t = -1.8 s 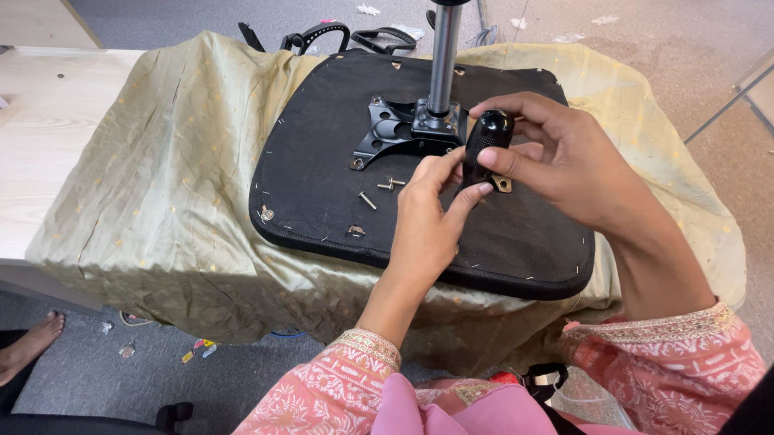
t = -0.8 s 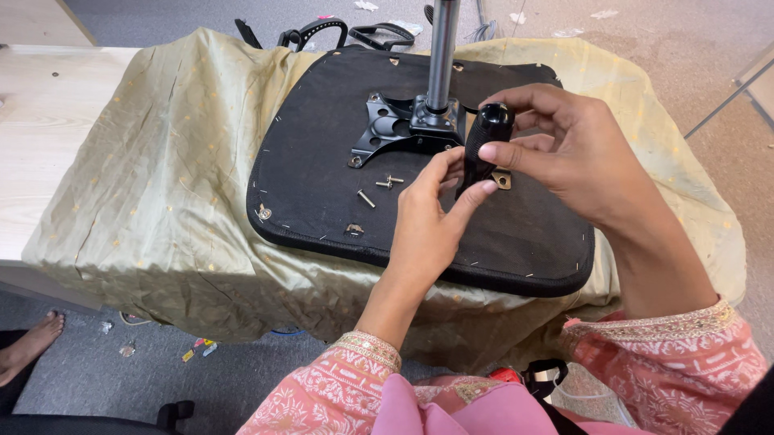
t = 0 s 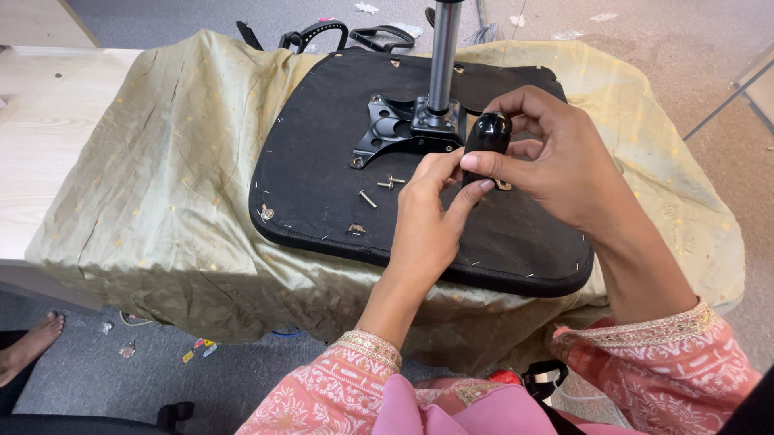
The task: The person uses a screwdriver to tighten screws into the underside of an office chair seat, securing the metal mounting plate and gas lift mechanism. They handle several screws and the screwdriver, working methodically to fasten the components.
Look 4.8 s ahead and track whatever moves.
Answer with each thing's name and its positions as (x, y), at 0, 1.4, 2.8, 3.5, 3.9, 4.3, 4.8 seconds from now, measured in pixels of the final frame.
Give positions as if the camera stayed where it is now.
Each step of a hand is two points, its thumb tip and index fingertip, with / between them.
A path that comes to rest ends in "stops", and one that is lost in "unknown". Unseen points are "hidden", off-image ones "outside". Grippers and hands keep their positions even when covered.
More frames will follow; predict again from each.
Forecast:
left hand: (486, 184)/(474, 147) (480, 178)/(471, 146) (477, 175)/(445, 122) (471, 173)/(450, 128) (486, 178)/(473, 150) (489, 177)/(469, 149) (469, 170)/(458, 143)
right hand: (474, 159)/(484, 115) (491, 154)/(497, 112) (499, 166)/(484, 112) (492, 164)/(478, 110) (485, 159)/(486, 118) (484, 164)/(480, 110) (485, 161)/(473, 98)

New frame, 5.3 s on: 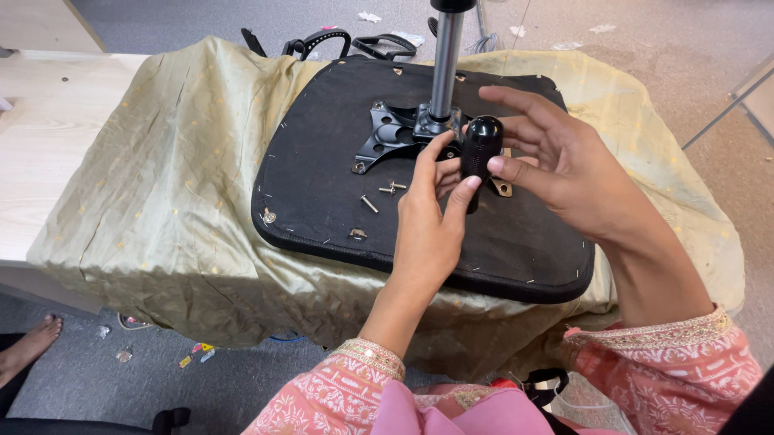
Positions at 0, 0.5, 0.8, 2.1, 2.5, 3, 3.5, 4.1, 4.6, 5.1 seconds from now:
left hand: (475, 179)/(456, 137) (480, 180)/(459, 134) (492, 187)/(470, 145) (493, 188)/(478, 154) (471, 176)/(459, 136) (486, 182)/(473, 137) (495, 194)/(481, 157) (491, 189)/(482, 153) (479, 183)/(475, 153) (472, 182)/(463, 147)
right hand: (491, 171)/(483, 98) (490, 166)/(482, 97) (489, 166)/(490, 99) (484, 167)/(490, 110) (488, 169)/(484, 104) (484, 166)/(499, 128) (483, 176)/(482, 130) (482, 171)/(486, 118) (486, 167)/(501, 93) (492, 170)/(487, 102)

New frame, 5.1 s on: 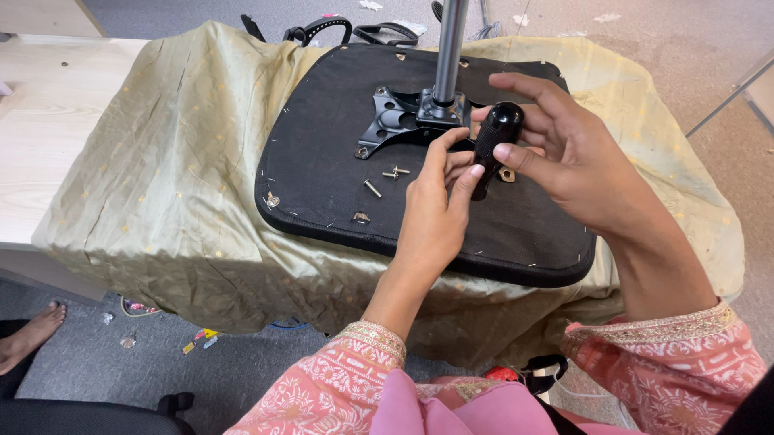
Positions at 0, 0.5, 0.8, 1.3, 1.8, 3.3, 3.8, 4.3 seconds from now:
left hand: (477, 168)/(468, 132) (494, 174)/(476, 126) (505, 175)/(486, 142) (490, 170)/(479, 138) (508, 174)/(485, 141) (508, 166)/(489, 142) (499, 162)/(490, 129) (485, 154)/(470, 119)
right hand: (497, 154)/(494, 85) (498, 155)/(498, 79) (493, 151)/(504, 80) (500, 152)/(489, 88) (502, 153)/(502, 104) (484, 156)/(494, 123) (501, 145)/(489, 99) (486, 141)/(496, 99)

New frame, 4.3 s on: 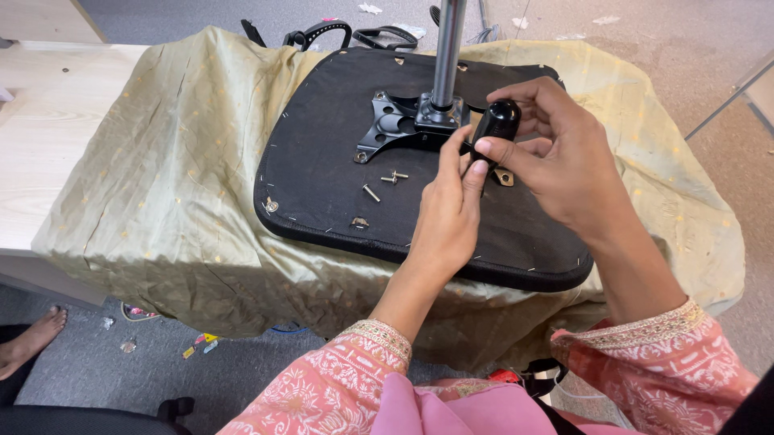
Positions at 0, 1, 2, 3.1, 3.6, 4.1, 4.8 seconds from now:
black-handled screwdriver: (490, 138) (484, 141) (484, 133) (471, 150) (489, 136) (485, 143) (465, 150)
left hand: (482, 157)/(468, 122) (483, 161)/(477, 148) (473, 153)/(479, 146) (480, 177)/(466, 159) (487, 170)/(481, 161) (499, 180)/(470, 154) (485, 168)/(470, 150)
right hand: (483, 144)/(493, 102) (479, 149)/(483, 108) (459, 141)/(512, 115) (466, 162)/(456, 122) (465, 141)/(491, 107) (452, 147)/(501, 116) (478, 149)/(457, 100)

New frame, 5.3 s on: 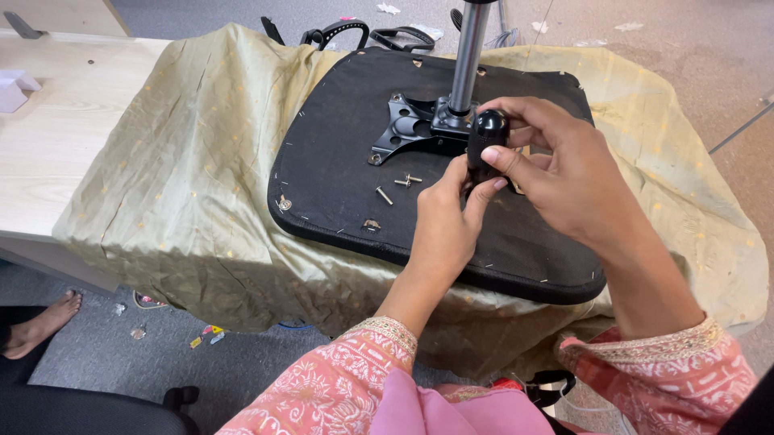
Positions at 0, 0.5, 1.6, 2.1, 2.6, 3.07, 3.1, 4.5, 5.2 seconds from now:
black-handled screwdriver: (483, 153) (496, 136) (502, 161) (490, 158) (493, 151) (484, 164) (484, 162) (513, 169) (633, 266)
left hand: (500, 178)/(487, 159) (496, 173)/(494, 158) (506, 192)/(500, 180) (501, 183)/(483, 177) (497, 186)/(484, 168) (496, 197)/(484, 191) (495, 198)/(484, 189) (461, 193)/(443, 180) (361, 228)/(313, 234)
right hand: (493, 152)/(486, 111) (483, 141)/(522, 111) (498, 170)/(481, 122) (486, 168)/(477, 124) (476, 163)/(491, 122) (472, 176)/(474, 131) (478, 174)/(471, 127) (528, 142)/(541, 94) (597, 199)/(607, 215)

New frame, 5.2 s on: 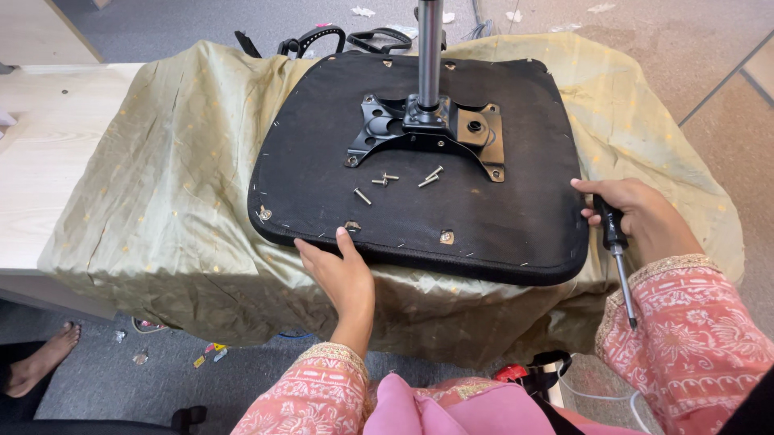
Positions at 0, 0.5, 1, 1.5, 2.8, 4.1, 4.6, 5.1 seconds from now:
black-handled screwdriver: (616, 245) (628, 267) (633, 271) (636, 291) (638, 289) (638, 309) (639, 266) (562, 190)
left hand: (342, 231)/(296, 241) (330, 229)/(290, 251) (325, 230)/(286, 250) (314, 225)/(287, 228) (310, 224)/(275, 234) (310, 219)/(276, 227) (306, 221)/(283, 213) (299, 217)/(271, 215)
right hand: (575, 182)/(587, 197) (567, 196)/(580, 227) (566, 203)/(585, 225) (563, 221)/(583, 243) (558, 223)/(583, 247) (558, 234)/(581, 258) (559, 187)/(579, 220) (564, 124)/(557, 145)

